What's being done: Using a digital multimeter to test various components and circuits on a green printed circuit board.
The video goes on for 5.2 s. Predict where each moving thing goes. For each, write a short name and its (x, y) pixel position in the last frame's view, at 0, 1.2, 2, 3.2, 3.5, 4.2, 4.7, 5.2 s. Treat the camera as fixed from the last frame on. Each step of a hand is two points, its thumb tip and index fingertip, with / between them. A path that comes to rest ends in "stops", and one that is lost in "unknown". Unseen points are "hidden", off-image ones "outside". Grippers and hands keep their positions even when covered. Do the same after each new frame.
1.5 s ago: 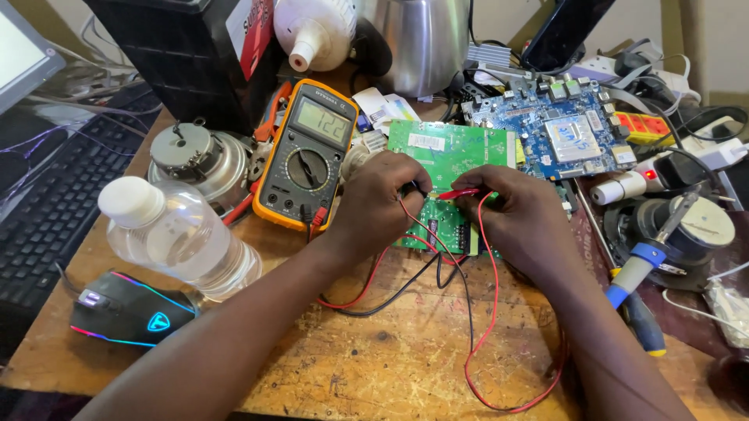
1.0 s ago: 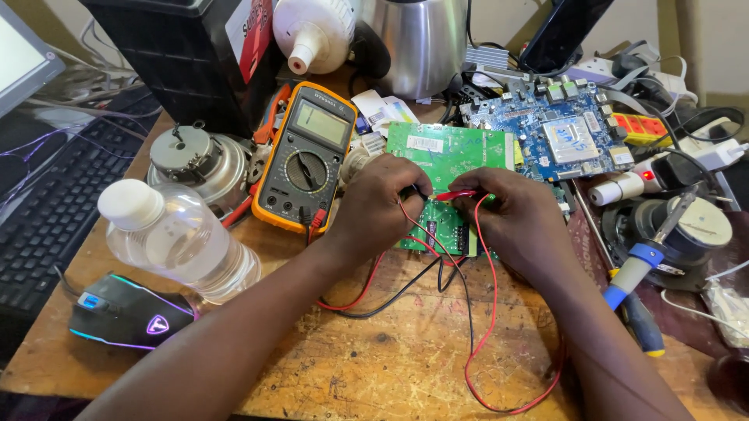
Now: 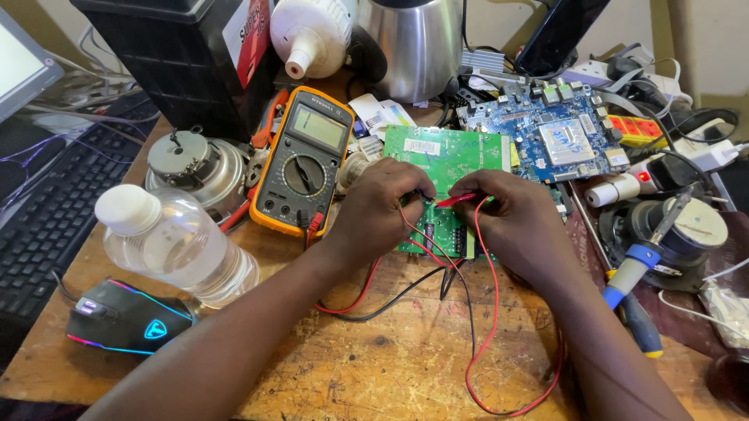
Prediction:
red multimeter probe: (456, 200) (459, 202) (454, 208) (457, 204) (477, 197) (465, 203) (478, 203) (479, 209)
left hand: (419, 196)/(433, 197) (414, 202)/(425, 207) (406, 192)/(415, 197) (424, 210)/(429, 216) (418, 203)/(426, 208) (423, 206)/(429, 213) stops
right hand: (460, 203)/(454, 190) (462, 204)/(458, 193) (459, 214)/(452, 201) (464, 207)/(455, 194) (478, 201)/(472, 189) (469, 204)/(461, 192) (482, 206)/(474, 194) (484, 210)/(474, 202)

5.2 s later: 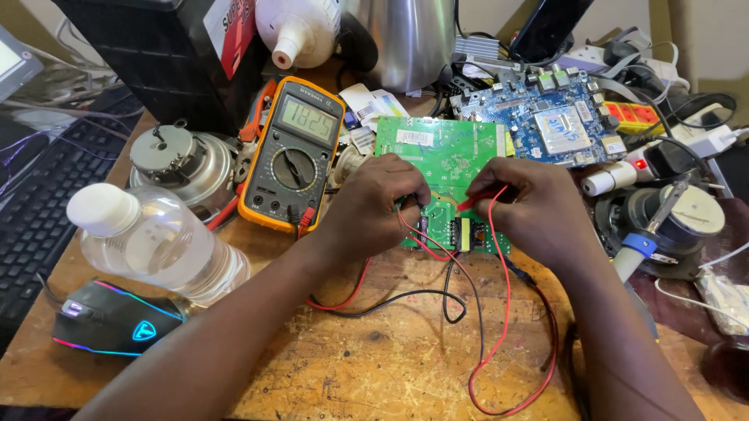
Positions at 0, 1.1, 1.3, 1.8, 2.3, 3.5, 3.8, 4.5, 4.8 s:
red multimeter probe: (474, 201) (535, 163) (531, 148) (526, 163) (536, 156) (521, 149) (562, 146) (498, 174) (482, 183)
black multimeter probe: (405, 202) (389, 151) (378, 147) hidden hidden (380, 163) (376, 154) (423, 195) (416, 196)
left hand: (415, 200)/(423, 207) (396, 161)/(406, 137) (393, 151)/(394, 154) (383, 194)/(386, 187) (389, 192)/(391, 176) (376, 170)/(403, 163) (392, 143)/(401, 140) (430, 184)/(423, 196) (420, 201)/(429, 203)
right hand: (479, 202)/(469, 194) (523, 165)/(504, 142) (525, 158)/(508, 138) (507, 164)/(506, 154) (508, 164)/(509, 142) (551, 198)/(503, 179) (560, 193)/(544, 167) (486, 165)/(475, 176) (472, 194)/(466, 186)

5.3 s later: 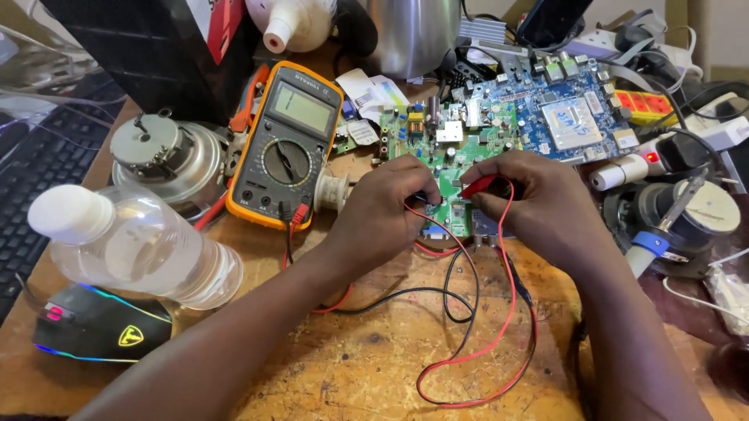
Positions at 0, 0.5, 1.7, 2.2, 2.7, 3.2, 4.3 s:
red multimeter probe: (479, 186) (476, 188) (458, 191) (454, 192) (454, 191) (455, 190) (474, 176)
black multimeter probe: (419, 199) (412, 188) stops
left hand: (419, 205)/(431, 207) (414, 194)/(428, 195) (408, 194)/(421, 194) stops
right hand: (481, 203)/(465, 186) (476, 202)/(463, 186) (459, 201)/(447, 189) (458, 201)/(446, 188) (458, 201)/(447, 187) (461, 199)/(447, 187) (466, 184)/(465, 172)

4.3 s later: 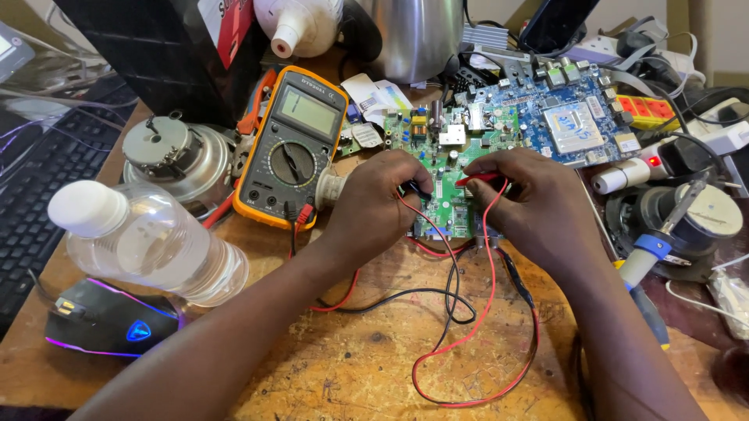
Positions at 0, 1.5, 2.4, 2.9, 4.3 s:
red multimeter probe: (476, 179) (574, 130) (550, 140) (534, 150) (582, 136)
black multimeter probe: (413, 188) (427, 200) (445, 158) (479, 137) (481, 131)
left hand: (414, 195)/(424, 194) (440, 201)/(456, 193) (469, 157)/(481, 132) (486, 141)/(501, 128) (485, 135)/(497, 126)
right hand: (469, 186)/(468, 174) (556, 131)/(553, 126) (545, 151)/(535, 127) (525, 161)/(522, 142) (569, 140)/(559, 123)

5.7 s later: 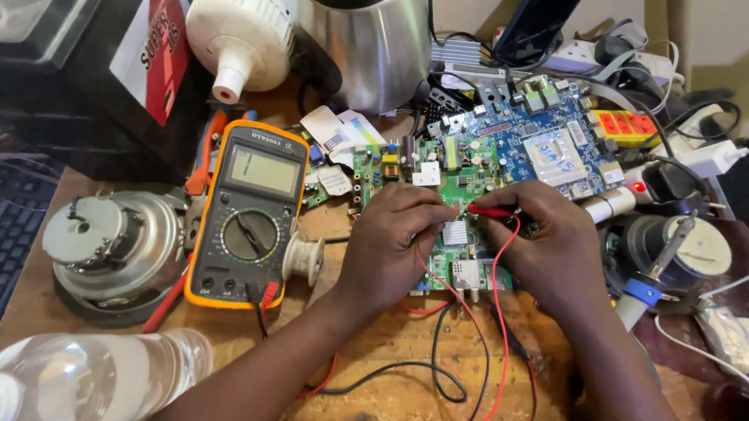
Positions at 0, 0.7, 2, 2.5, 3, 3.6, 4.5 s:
red multimeter probe: (489, 212) (487, 214) (524, 204) (533, 191) (504, 217) (499, 215) (494, 204)
black multimeter probe: (428, 225) (439, 222) (442, 224) (445, 222) (435, 217) (437, 217) (444, 222)
right hand: (480, 219)/(481, 198) (483, 217)/(480, 200) (516, 208)/(508, 195) (525, 195)/(510, 178) (491, 215)/(470, 198) (491, 214)/(469, 196) (490, 206)/(488, 192)

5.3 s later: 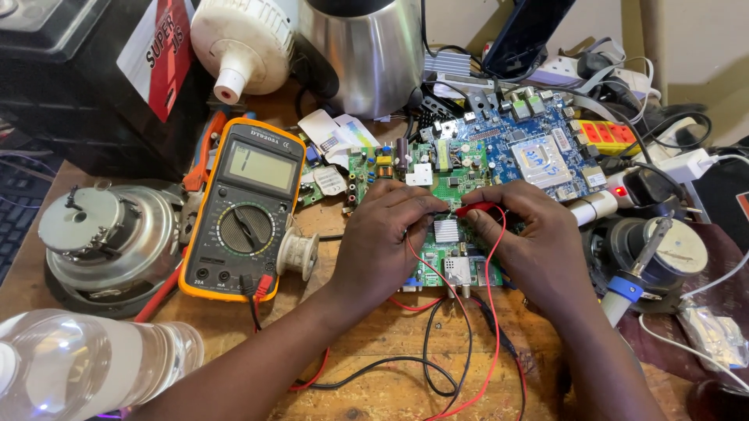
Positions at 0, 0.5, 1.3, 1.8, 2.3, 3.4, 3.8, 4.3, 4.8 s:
red multimeter probe: (476, 209) (475, 208) (485, 203) (501, 206) (489, 207) (518, 186) (513, 195) (511, 195) (507, 191)
black multimeter probe: (435, 214) (434, 214) (438, 213) (437, 213) (441, 214) (440, 218) (454, 212) stops
left hand: (424, 213)/(448, 205) (425, 215)/(447, 207) (428, 211)/(451, 205) (429, 209)/(452, 205) (429, 209)/(450, 209) (448, 219)/(460, 210) (457, 216)/(467, 206) stops
right hand: (473, 203)/(466, 190) (471, 206)/(466, 193) (481, 201)/(475, 191) (501, 207)/(488, 194) (489, 207)/(478, 195) (504, 189)/(504, 179) (495, 202)/(500, 189) (492, 202)/(497, 193) (488, 200)/(495, 189)

